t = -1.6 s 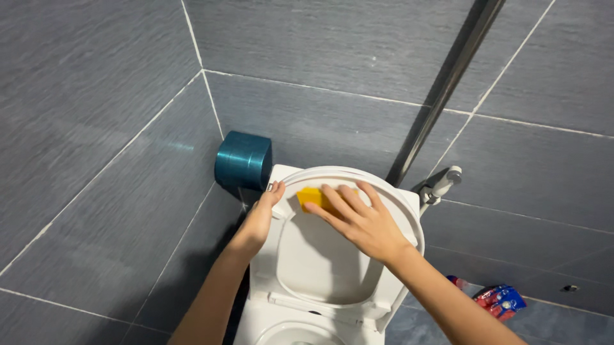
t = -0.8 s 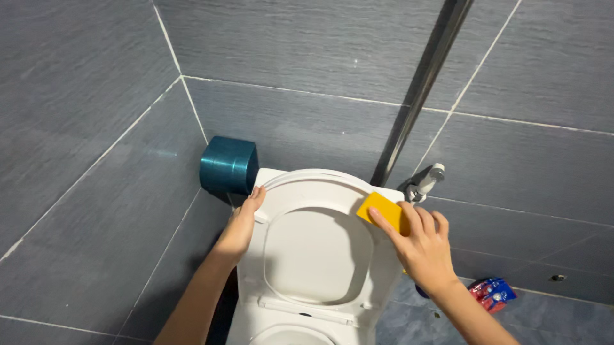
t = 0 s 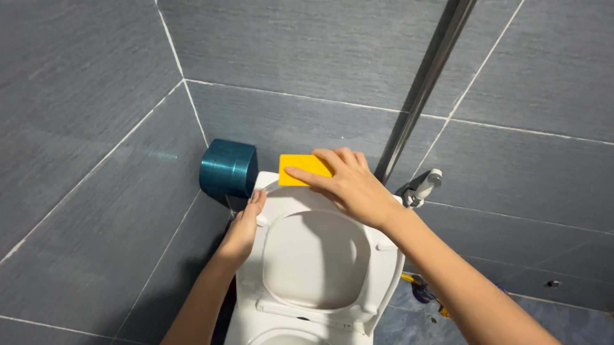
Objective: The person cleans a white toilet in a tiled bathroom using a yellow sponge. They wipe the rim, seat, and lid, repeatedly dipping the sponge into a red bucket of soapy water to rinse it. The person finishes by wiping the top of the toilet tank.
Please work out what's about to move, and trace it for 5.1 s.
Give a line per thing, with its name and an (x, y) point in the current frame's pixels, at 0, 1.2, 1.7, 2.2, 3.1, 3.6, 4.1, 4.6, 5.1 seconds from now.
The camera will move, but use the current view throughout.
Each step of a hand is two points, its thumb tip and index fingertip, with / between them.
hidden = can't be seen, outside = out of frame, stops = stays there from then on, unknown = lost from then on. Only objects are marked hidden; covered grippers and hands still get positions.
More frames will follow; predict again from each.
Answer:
yellow sponge: (305, 170) (291, 177) (393, 205) (387, 210) (376, 291) (390, 275) (391, 293) (398, 298) (385, 290)
left hand: (253, 200)/(264, 191) (241, 203)/(259, 191) (235, 205)/(257, 192) (252, 202)/(256, 193) (258, 218)/(247, 204) (331, 304)/(333, 283) (355, 306)/(357, 281) (341, 302)/(344, 279) (332, 311)/(336, 282)
right hand: (315, 191)/(289, 174) (318, 188)/(277, 178) (390, 231)/(387, 201) (386, 236)/(381, 205) (394, 316)/(375, 287) (406, 292)/(390, 277) (399, 301)/(387, 297) (407, 305)/(393, 301) (399, 297)/(380, 300)

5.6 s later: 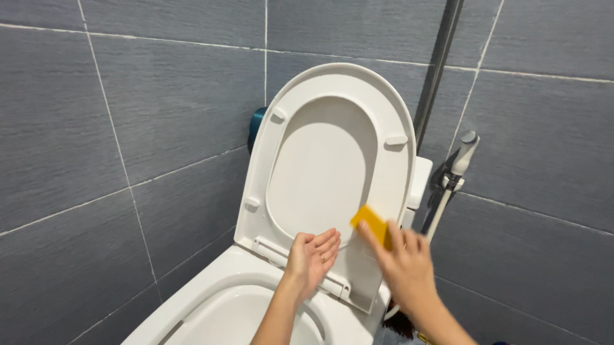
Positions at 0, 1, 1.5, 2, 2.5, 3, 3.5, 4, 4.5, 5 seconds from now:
yellow sponge: (372, 226) (320, 278) (322, 290) (337, 295) (353, 301) (354, 303) (364, 275) (365, 287) (384, 236) (316, 259)
left hand: (312, 237)/(335, 231) (300, 244)/(312, 248) (298, 243)/(314, 246) (303, 243)/(315, 247) (303, 243)/(315, 247) (303, 244)/(315, 246) (308, 252)/(313, 249) (309, 253)/(314, 249) (284, 243)/(301, 239) (217, 252)/(234, 242)
right hand: (387, 254)/(365, 226) (341, 307)/(317, 278) (339, 315)/(315, 289) (307, 294)/(297, 275) (374, 333)/(348, 297) (364, 333)/(353, 298) (385, 303)/(360, 270) (388, 310)/(355, 285) (408, 258)/(377, 230) (339, 276)/(308, 255)

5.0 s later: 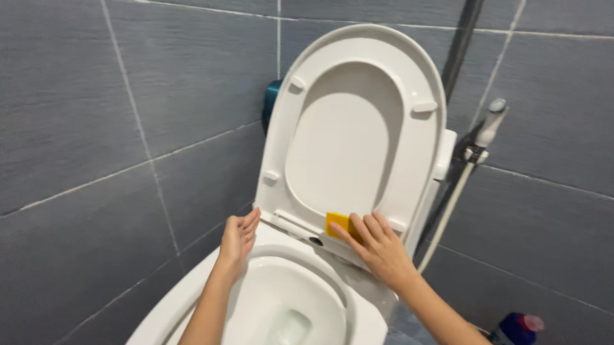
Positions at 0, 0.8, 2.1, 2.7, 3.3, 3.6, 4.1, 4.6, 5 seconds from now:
yellow sponge: (341, 226) (304, 229) (261, 185) (268, 188) (288, 215) (266, 175) (256, 166) (278, 88) (259, 138)
left hand: (240, 219)/(255, 211) (188, 223)/(208, 214) (243, 191)/(263, 194) (233, 189)/(253, 191) (241, 184)/(258, 185) (243, 183)/(260, 185) stops
right hand: (364, 243)/(333, 222) (327, 246)/(297, 225) (275, 206)/(259, 182) (283, 209)/(267, 184) (306, 236)/(289, 215) (284, 199)/(266, 170) (273, 185)/(255, 161) (298, 106)/(274, 82) (274, 159)/(257, 133)

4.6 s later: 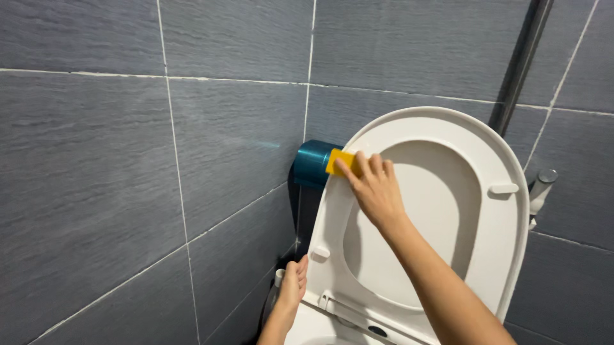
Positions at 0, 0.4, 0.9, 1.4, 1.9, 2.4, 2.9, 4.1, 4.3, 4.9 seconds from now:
yellow sponge: (342, 163) (321, 215) (335, 175) (331, 172) (333, 172) (315, 233) (310, 259) (309, 275) (313, 262) (372, 317)
left hand: (297, 263)/(307, 261) (295, 263)/(305, 258) (290, 264)/(305, 258) (297, 263)/(307, 258) (293, 265)/(304, 260) (264, 269)/(277, 264) (263, 271)/(275, 268) (267, 273)/(279, 270) (269, 273)/(280, 269) (319, 259)/(321, 255)
right hand: (364, 181)/(340, 158) (337, 237)/(320, 210) (354, 192)/(330, 170) (344, 194)/(331, 164) (356, 191)/(332, 165) (337, 252)/(314, 227) (329, 287)/(310, 259) (326, 300)/(307, 275) (329, 288)/(310, 262) (402, 342)/(382, 322)

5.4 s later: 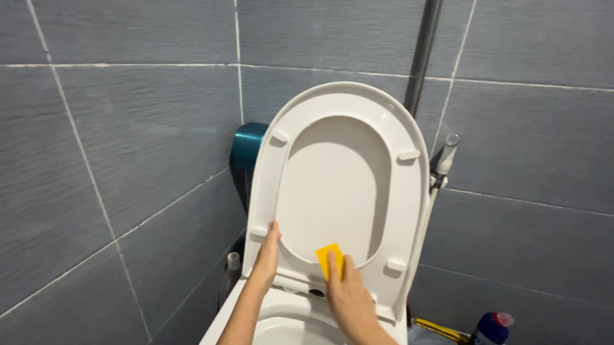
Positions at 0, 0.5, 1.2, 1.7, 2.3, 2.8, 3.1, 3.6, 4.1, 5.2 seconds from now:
yellow sponge: (331, 261) (359, 268) (385, 160) (367, 266) (374, 152) (340, 112) (295, 127) (343, 117) (330, 114) (299, 271)
left hand: (274, 225)/(273, 224) (269, 233)/(277, 224) (274, 228)/(275, 222) (274, 232)/(275, 224) (278, 228)/(276, 225) (276, 225)/(271, 227) (274, 224)/(271, 227) (270, 222)/(266, 226) (270, 221)/(267, 224) (248, 238)/(252, 240)
right hand: (329, 285)/(335, 252) (384, 296)/(358, 262) (411, 186)/(379, 153) (390, 287)/(357, 261) (398, 170)/(366, 149) (357, 135)/(338, 104) (308, 147)/(291, 119) (352, 141)/(341, 108) (341, 140)/(330, 107) (323, 272)/(288, 271)

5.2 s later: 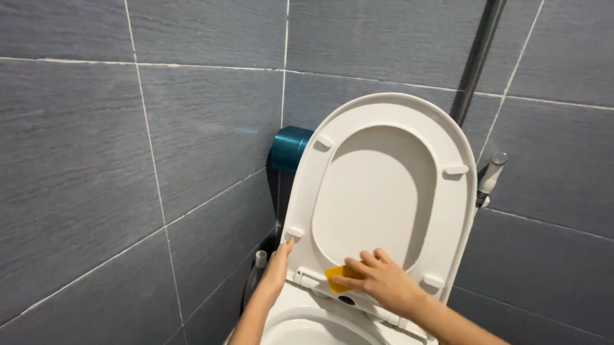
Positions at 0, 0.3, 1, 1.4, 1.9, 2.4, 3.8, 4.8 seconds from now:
yellow sponge: (342, 279) (360, 282) (306, 173) (297, 194) (300, 178) (308, 176) (329, 136) (350, 121)
left hand: (288, 242)/(289, 244) (291, 238)/(292, 245) (313, 245)/(305, 233) (312, 237)/(311, 235) (304, 234)/(312, 237) (307, 239)/(313, 238) (314, 231)/(307, 227) (314, 232)/(306, 227)
right hand: (365, 283)/(331, 278) (379, 281)/(350, 286) (328, 194)/(307, 169) (318, 209)/(294, 192) (317, 201)/(299, 176) (328, 190)/(305, 174) (346, 155)/(327, 133) (367, 139)/(346, 118)

